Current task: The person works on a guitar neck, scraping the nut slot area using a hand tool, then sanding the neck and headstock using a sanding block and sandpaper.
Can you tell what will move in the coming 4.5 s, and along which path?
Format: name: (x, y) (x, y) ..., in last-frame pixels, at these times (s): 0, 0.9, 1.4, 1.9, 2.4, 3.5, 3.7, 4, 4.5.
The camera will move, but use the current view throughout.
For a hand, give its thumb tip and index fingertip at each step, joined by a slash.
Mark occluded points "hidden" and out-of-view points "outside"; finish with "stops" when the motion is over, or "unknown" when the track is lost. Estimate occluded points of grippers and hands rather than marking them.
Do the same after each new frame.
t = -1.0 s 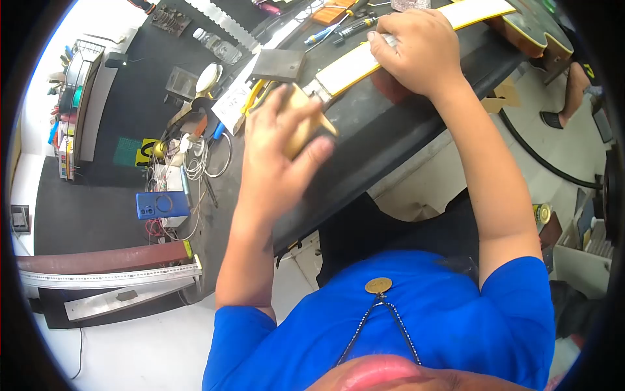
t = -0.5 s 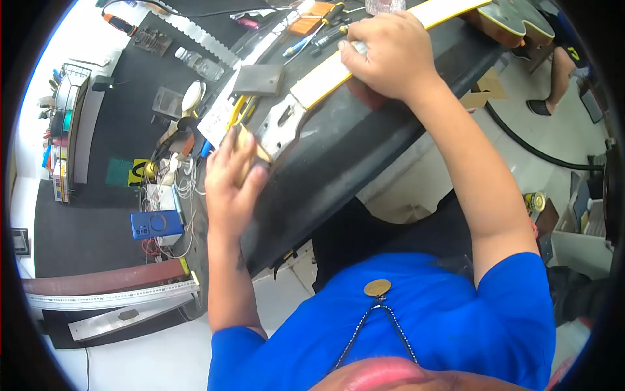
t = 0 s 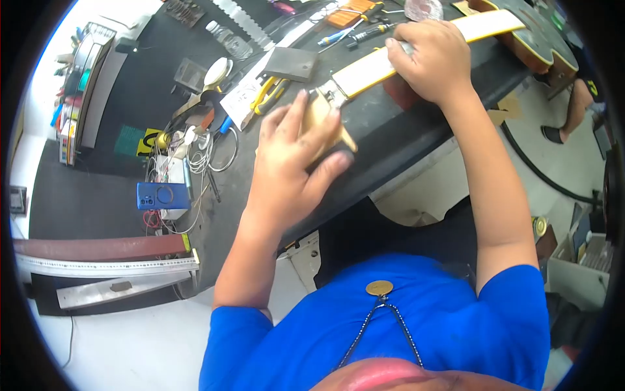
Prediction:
wooden sanding block: (324, 125) (240, 174) stops
black sandpaper sheet: (195, 105) (177, 116) (132, 139) (156, 139) (238, 212) (390, 174) (390, 167) (378, 161) (356, 177)
left hand: (335, 158)/(329, 115) (202, 129)/(199, 121) (160, 129)/(156, 123) (193, 161)/(153, 149) (253, 184)/(249, 146) (360, 183)/(382, 171) (358, 185)/(384, 173) (359, 182)/(377, 163) (366, 197)/(369, 167)
right hand: (390, 44)/(402, 45) (389, 42)/(399, 42) (346, 34)/(350, 20) (224, 78)/(230, 72) (346, 198)/(334, 161) (399, 185)/(419, 154) (394, 184)/(415, 153) (412, 181)/(424, 149) (394, 178)/(391, 168)

